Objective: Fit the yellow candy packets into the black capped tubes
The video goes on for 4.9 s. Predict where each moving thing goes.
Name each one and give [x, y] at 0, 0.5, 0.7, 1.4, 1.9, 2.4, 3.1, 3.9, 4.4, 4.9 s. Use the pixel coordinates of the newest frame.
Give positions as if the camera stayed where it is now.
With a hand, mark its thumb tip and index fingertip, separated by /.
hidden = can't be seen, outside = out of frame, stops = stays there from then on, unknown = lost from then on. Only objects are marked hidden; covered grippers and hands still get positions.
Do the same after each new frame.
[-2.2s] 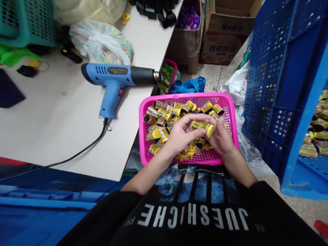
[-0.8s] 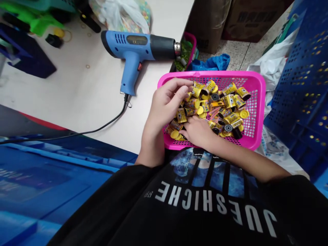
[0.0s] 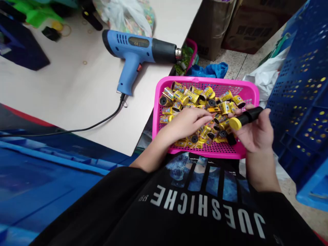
black tube with yellow cap: [245, 118] [234, 113] [234, 113] [235, 114] [293, 102] [252, 119] [258, 127] [244, 126] [232, 113] [234, 114]
left hand: [212, 120]/[214, 117] [226, 124]/[234, 111] [227, 123]/[235, 108] [231, 122]/[230, 111] [218, 110]/[216, 109] [209, 115]/[205, 114] [211, 110]/[208, 110] [210, 116]/[199, 124] [218, 113]/[213, 103] [217, 107]/[214, 110]
right hand: [261, 109]/[242, 109] [246, 103]/[221, 106] [244, 104]/[220, 106] [250, 105]/[218, 104] [318, 88]/[299, 84] [264, 109]/[244, 104] [265, 113]/[257, 114] [248, 112]/[233, 112] [230, 111]/[227, 112] [234, 123]/[235, 109]

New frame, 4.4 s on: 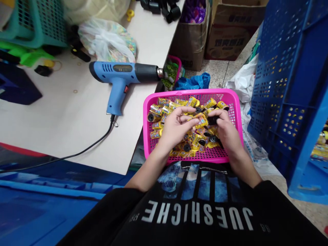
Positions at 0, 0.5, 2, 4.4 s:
black tube with yellow cap: [214, 120] [214, 122] [200, 129] hidden
yellow printed packet sleeve: [200, 121] [198, 122] [197, 128] hidden
left hand: [201, 122]/[196, 113] [197, 117]/[199, 119] [203, 132]/[203, 122] [64, 92]/[30, 80]
right hand: [211, 119]/[209, 120] [215, 129]/[214, 117] [208, 125]/[200, 121] [212, 105]/[207, 102]

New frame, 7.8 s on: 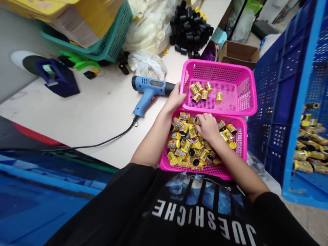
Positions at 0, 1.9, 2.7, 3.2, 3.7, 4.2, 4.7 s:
pink plastic basket: [218, 88] hidden [224, 87] [225, 87] [225, 86] [226, 85] [225, 88]
right hand: [195, 125]/[195, 118] [200, 128]/[201, 122] [187, 132]/[187, 124] [218, 99]/[221, 95] [211, 102]/[218, 94] [206, 108]/[213, 95] [179, 132]/[177, 126]

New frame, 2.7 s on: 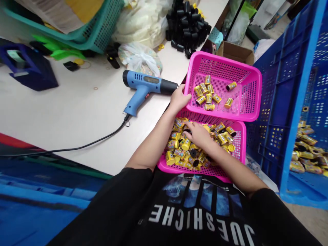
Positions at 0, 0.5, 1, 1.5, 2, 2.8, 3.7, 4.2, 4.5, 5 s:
yellow-labelled capped tube: hidden hidden [216, 96] [212, 102] hidden hidden hidden hidden hidden hidden
right hand: [185, 134]/[184, 125] [217, 100]/[220, 96] [211, 102]/[217, 95] [205, 109]/[212, 96] [176, 134]/[174, 127] [182, 133]/[177, 129] [199, 120]/[202, 108] [208, 113]/[209, 102] [179, 145]/[174, 139] [183, 170]/[177, 156]

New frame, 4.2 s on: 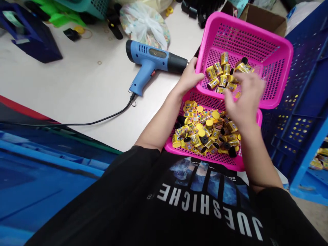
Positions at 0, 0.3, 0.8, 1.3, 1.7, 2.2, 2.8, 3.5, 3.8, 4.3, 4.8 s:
right hand: [221, 94]/[224, 81] [185, 128]/[180, 122] [188, 153]/[183, 139] [222, 104]/[233, 83] [198, 138]/[197, 136] [202, 143]/[201, 142] [193, 121]/[193, 110] [217, 100]/[222, 88] [181, 136]/[178, 132] [192, 131]/[188, 125] [192, 134]/[188, 125]

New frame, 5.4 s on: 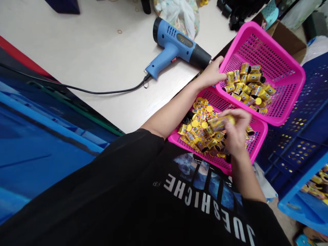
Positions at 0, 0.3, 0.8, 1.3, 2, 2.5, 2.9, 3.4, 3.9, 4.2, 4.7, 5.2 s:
yellow-labelled capped tube: hidden hidden hidden hidden hidden hidden hidden [233, 123] [244, 122] hidden hidden hidden
right hand: [232, 120]/[234, 112] [216, 110]/[214, 100] [205, 117]/[212, 99] [186, 140]/[186, 132] [208, 134]/[207, 130] unknown

